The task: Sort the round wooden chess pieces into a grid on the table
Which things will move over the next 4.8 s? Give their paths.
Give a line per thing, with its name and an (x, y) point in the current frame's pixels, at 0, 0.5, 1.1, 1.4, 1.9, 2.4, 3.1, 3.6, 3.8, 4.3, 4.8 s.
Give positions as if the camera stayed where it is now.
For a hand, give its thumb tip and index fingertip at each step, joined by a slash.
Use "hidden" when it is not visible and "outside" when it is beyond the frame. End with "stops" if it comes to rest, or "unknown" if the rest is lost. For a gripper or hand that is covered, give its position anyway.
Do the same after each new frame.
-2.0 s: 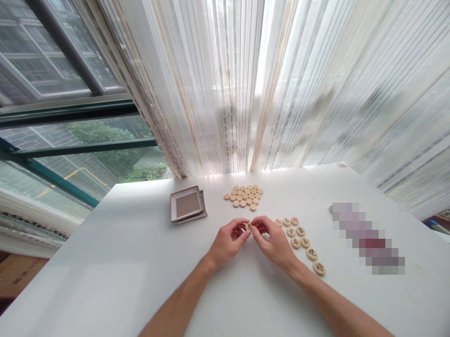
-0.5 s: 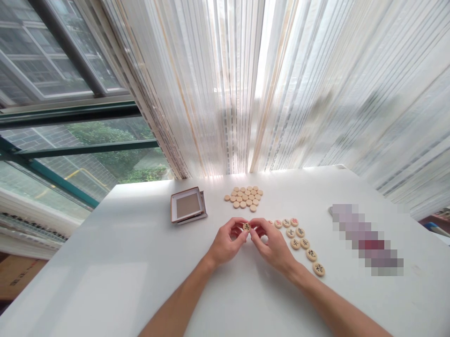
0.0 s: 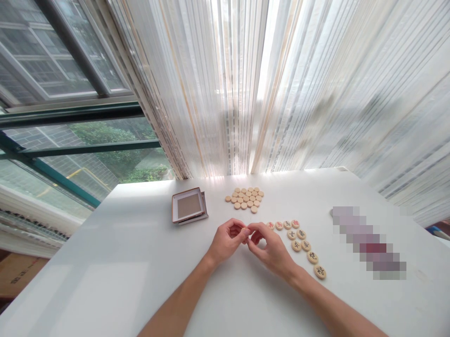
round wooden chess piece with black character: (247, 234) (248, 233) (249, 227) (250, 227) (249, 229) (249, 229) (248, 230) (250, 235) (257, 241) (308, 265) (302, 258)
left hand: (249, 230)/(247, 229) (247, 227)/(248, 231) (249, 231)/(251, 223) (251, 232)/(250, 224) (252, 235)/(252, 227) (251, 233)/(251, 226) (250, 232)/(248, 227) (251, 234)/(252, 232) (255, 244)/(256, 239) (256, 247)/(258, 245) (256, 247)/(259, 245)
right hand: (250, 238)/(247, 232) (249, 238)/(248, 233) (252, 232)/(250, 225) (252, 230)/(250, 225) (254, 227)/(252, 229) (254, 231)/(250, 228) (250, 238)/(248, 228) (254, 242)/(249, 236) (263, 251)/(259, 246) (311, 274)/(309, 265) (305, 269)/(302, 262)

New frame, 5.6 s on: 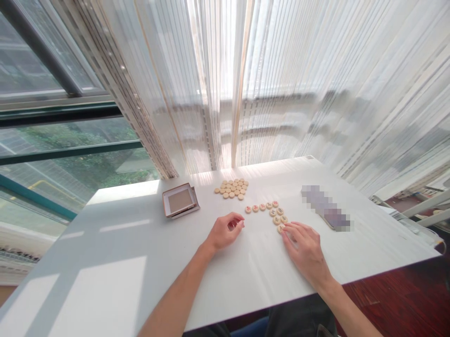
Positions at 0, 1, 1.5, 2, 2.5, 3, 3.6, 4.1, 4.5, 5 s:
round wooden chess piece with red character: (240, 197) (240, 197) (240, 197) (240, 197) (240, 197) (241, 198) (242, 208) (244, 212) stops
left hand: (243, 223)/(244, 222) (229, 209)/(232, 205) (226, 205)/(229, 202) (226, 206)/(229, 204) (229, 202)/(231, 194) (232, 205)/(234, 200) (242, 211)/(242, 207) (241, 211)/(243, 213) stops
right hand: (285, 234)/(282, 230) (312, 202)/(323, 192) (311, 199)/(319, 188) (309, 199)/(320, 187) (259, 195)/(258, 189) (244, 198)/(243, 198) (245, 207)/(244, 209) (248, 215)/(241, 212) (247, 217)/(242, 212) (247, 219)/(240, 211)

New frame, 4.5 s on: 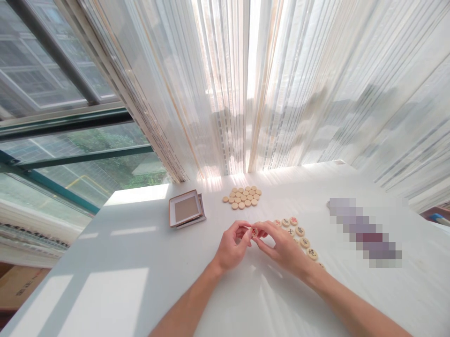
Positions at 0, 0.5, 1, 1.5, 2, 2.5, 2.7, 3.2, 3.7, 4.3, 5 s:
left hand: (252, 231)/(252, 228) (252, 231)/(251, 231) (250, 231)/(250, 230) (252, 233)/(251, 227) (252, 233)/(251, 226) (253, 233)/(251, 225) (254, 233)/(252, 224) (255, 234)/(253, 224) (257, 238)/(256, 228) (257, 240)/(256, 230) (255, 236)/(253, 227)

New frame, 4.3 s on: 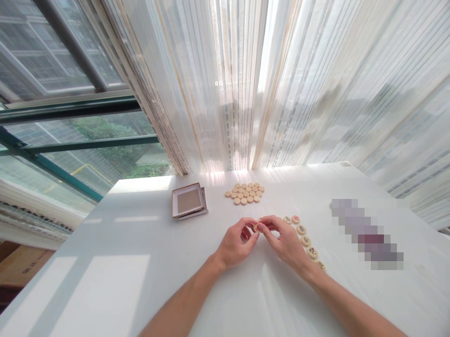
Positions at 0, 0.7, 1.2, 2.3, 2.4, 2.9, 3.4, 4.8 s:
right hand: (261, 224)/(259, 225) (260, 228)/(258, 224) (259, 230)/(254, 226) (259, 230)/(255, 224) (259, 230)/(255, 223) (259, 230)/(257, 228) (261, 227)/(259, 229) (259, 235)/(256, 230)

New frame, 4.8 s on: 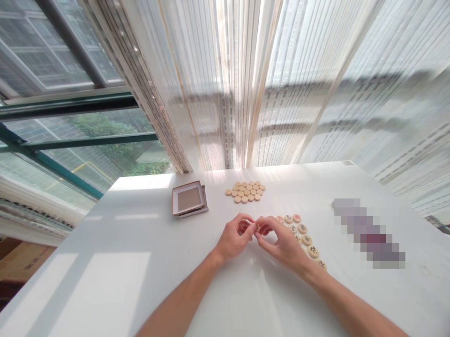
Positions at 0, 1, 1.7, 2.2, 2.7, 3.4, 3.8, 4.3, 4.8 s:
round wooden chess piece with red character: (256, 228) (257, 225) (256, 226) (257, 223) (261, 228) (298, 275) (305, 275) (305, 268) (308, 267)
left hand: (256, 225)/(255, 224) (258, 230)/(256, 221) (260, 232)/(260, 224) (259, 229)/(256, 220) (262, 236)/(262, 230) (262, 239)/(264, 241) stops
right hand: (260, 234)/(256, 229) (262, 230)/(258, 224) (261, 226)/(259, 225) (261, 230)/(255, 221) (265, 236)/(262, 230) (305, 290)/(300, 284) (315, 293)/(307, 283) (319, 291)/(306, 273) (324, 292)/(313, 274)

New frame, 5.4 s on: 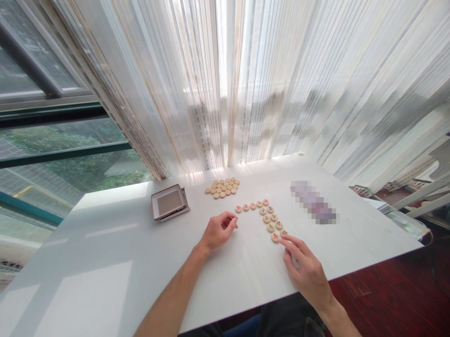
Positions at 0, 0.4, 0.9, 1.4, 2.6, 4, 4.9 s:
left hand: (236, 220)/(237, 222) (227, 212)/(229, 213) (220, 204)/(219, 195) (221, 209)/(221, 199) (239, 219)/(235, 216) (237, 216)/(240, 212) (238, 216)/(239, 212)
right hand: (288, 252)/(278, 240) (283, 201)/(278, 199) (268, 181)/(264, 182) (267, 182)/(264, 183) (242, 218)/(236, 217) (243, 219)/(238, 212) (243, 213)/(238, 211)

